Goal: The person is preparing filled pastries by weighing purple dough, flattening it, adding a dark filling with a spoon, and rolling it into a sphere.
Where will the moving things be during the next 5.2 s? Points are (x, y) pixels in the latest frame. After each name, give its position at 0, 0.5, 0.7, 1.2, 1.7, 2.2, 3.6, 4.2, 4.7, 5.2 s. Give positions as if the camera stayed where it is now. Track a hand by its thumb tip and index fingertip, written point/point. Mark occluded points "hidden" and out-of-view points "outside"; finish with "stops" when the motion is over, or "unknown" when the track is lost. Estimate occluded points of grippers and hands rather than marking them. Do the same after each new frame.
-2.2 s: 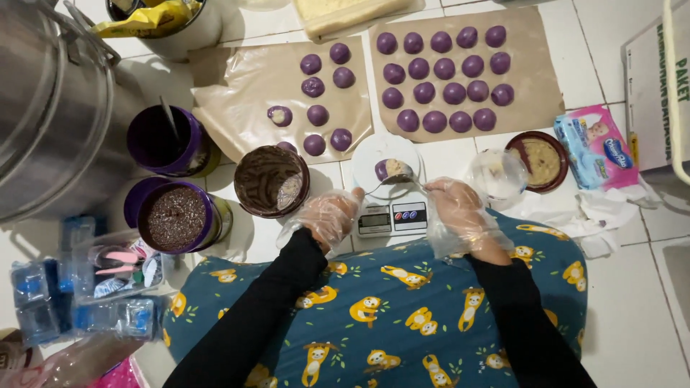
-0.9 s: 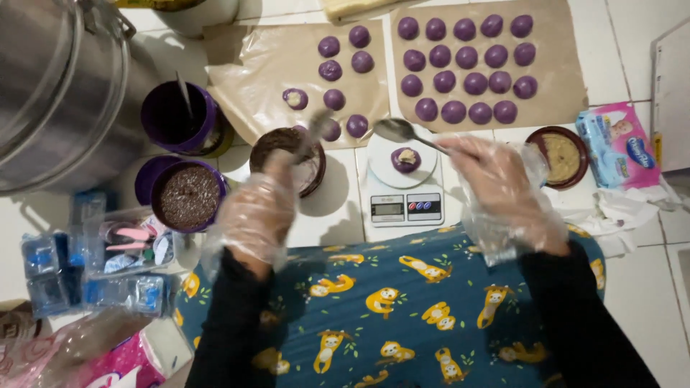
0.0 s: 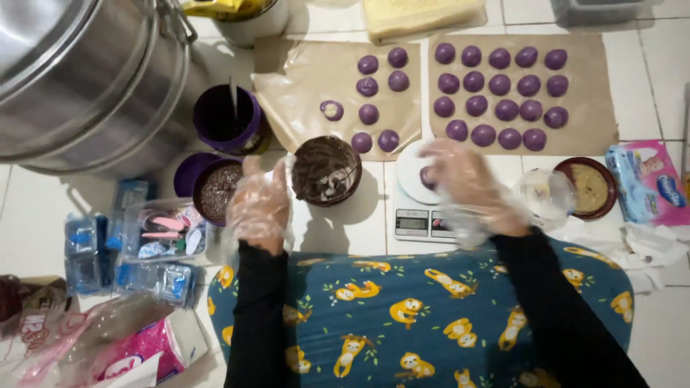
purple dough ball with filling: (428, 177) (428, 177) (438, 179) (449, 165) (452, 159) (468, 154) (445, 165) (453, 175) (454, 169) (457, 168)
left hand: (297, 155)/(267, 172) (410, 199)/(413, 175) (421, 186)/(416, 178) (425, 159)/(422, 153) (415, 158)/(412, 137) (475, 159)/(474, 148) (434, 149)/(452, 163) (421, 143)/(455, 139) (405, 143)/(468, 147) (440, 145)/(450, 181)
right hand: (433, 157)/(418, 156) (466, 171)/(461, 171) (446, 179)/(445, 173) (462, 160)/(462, 155) (482, 157)/(487, 150) (455, 163)/(466, 154) (439, 187)/(440, 173) (463, 171)/(471, 151) (441, 191)/(444, 164) (460, 170)/(459, 155)

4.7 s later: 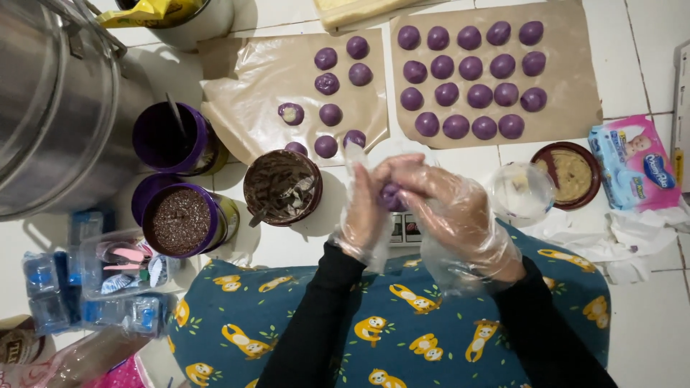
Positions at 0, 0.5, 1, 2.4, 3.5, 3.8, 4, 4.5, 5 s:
purple dough ball with filling: (392, 196) (399, 192) (390, 192) (397, 193) (385, 186) (389, 195) (393, 201) (411, 182) (399, 161)
left hand: (346, 163)/(422, 156) (390, 157)/(405, 195) (377, 153)/(402, 188) (392, 165)/(413, 183) (370, 147)/(400, 181) (386, 154)/(401, 186) (390, 154)/(403, 191) (373, 151)/(425, 186) (347, 166)/(374, 158)
right hand: (390, 212)/(391, 183) (410, 187)/(409, 170) (395, 202)/(392, 177) (409, 195)/(398, 183) (397, 199)/(389, 182) (402, 193)/(393, 175) (397, 210)/(391, 198) (394, 200)/(401, 156) (382, 173)/(382, 150)

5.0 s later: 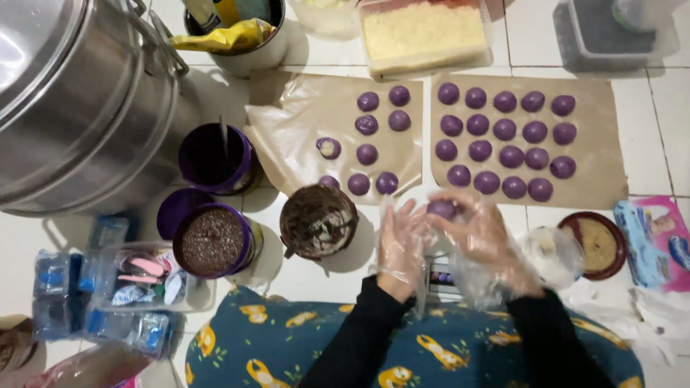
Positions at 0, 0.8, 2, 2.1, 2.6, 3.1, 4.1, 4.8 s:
purple dough ball with filling: (441, 210) (401, 154) stops
purple dough ball: (387, 183) (385, 173) (441, 244) (441, 239) (448, 282) stops
metal spoon: (299, 244) (299, 244) (299, 244) (299, 244) (299, 244) (293, 232) (280, 207) (223, 199)
metal spoon: hidden hidden hidden hidden hidden hidden (322, 209) (334, 155)
left hand: (387, 208)/(410, 202) (374, 211)/(359, 208) (431, 206)/(430, 206) (423, 202)/(422, 203) (430, 237)/(417, 209) (316, 220)/(328, 209) (252, 227)/(220, 220) (221, 254)/(230, 246)
right hand: (423, 220)/(425, 197) (404, 173)/(398, 167) (440, 220)/(441, 225) (446, 219)/(449, 219) (487, 206)/(485, 198) (507, 198)/(495, 184) (384, 227)/(336, 201) (366, 213)/(362, 189)

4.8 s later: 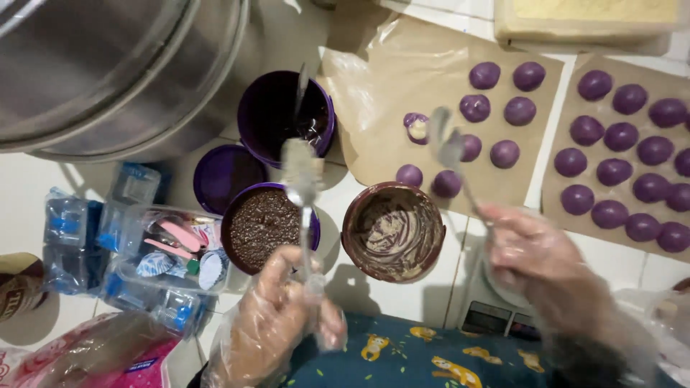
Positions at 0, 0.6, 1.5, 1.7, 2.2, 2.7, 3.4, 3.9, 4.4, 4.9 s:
metal spoon: (303, 194) hidden outside outside outside hidden hidden outside (320, 365) (335, 280)
metal spoon: (453, 156) hidden hidden hidden hidden hidden (511, 249) (432, 207) outside outside
nearly empty brown tub: (392, 232) (392, 232) (392, 232) (392, 232) (392, 232) (392, 232) (392, 232) (470, 257) (668, 321) outside
full Goldenfil tub: (22, 286) (22, 286) outside outside outside outside outside (361, 350) (435, 346) (422, 284)
Goldenfil tub lid: hidden hidden outside outside outside hidden outside outside (446, 385) (423, 286)

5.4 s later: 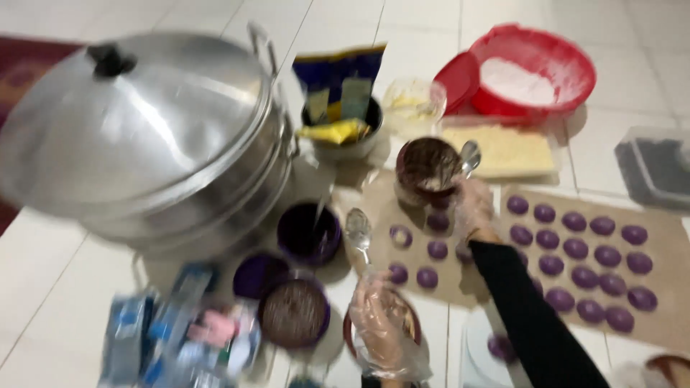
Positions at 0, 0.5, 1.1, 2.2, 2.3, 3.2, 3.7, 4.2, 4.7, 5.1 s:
metal spoon: (360, 239) (348, 242) (321, 208) (340, 253) (347, 245) (339, 248) (392, 243) outside outside outside
metal spoon: (469, 162) (441, 121) (441, 170) (404, 281) (407, 278) outside outside outside outside outside
nearly empty brown tub: (428, 170) (408, 128) (407, 121) stops
Goldenfil tub lid: (388, 325) (388, 325) (388, 325) (378, 329) (380, 327) (668, 338) outside outside outside outside
left hand: (381, 298)/(382, 280) (363, 285)/(367, 275) (340, 247)/(355, 241) (330, 277)/(345, 286) (341, 273)/(353, 284) (338, 282)/(343, 263) (385, 289)/(393, 291) outside outside outside
right hand: (455, 181)/(447, 186) (426, 131)/(428, 142) (440, 199)/(440, 201) (407, 319)/(409, 310) (406, 320)/(411, 309) outside outside outside outside outside

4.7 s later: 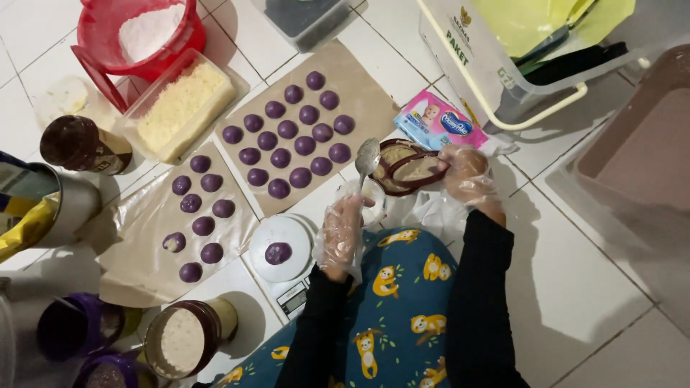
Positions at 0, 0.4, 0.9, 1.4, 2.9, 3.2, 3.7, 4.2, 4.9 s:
metal spoon: (365, 165) (311, 181) (122, 367) (148, 340) (148, 334) (100, 369) (216, 272) (278, 252) (278, 256)
metal spoon: (403, 121) (413, 105) (148, 359) outside (150, 373) (175, 344) (289, 245) (292, 245) (295, 246)
left hand: (357, 193)/(372, 199) (305, 225)/(324, 229) outside (159, 374)/(161, 374) (169, 358)/(172, 363) outside (212, 308)/(216, 323) (268, 286)/(266, 301) (265, 280)/(264, 294)
right hand: (440, 153)/(439, 160) (430, 131)/(423, 129) (183, 359)/(165, 348) outside (170, 379)/(172, 372) (194, 341)/(189, 339) (309, 242)/(305, 239) (316, 254)/(313, 243) (309, 250)/(308, 246)

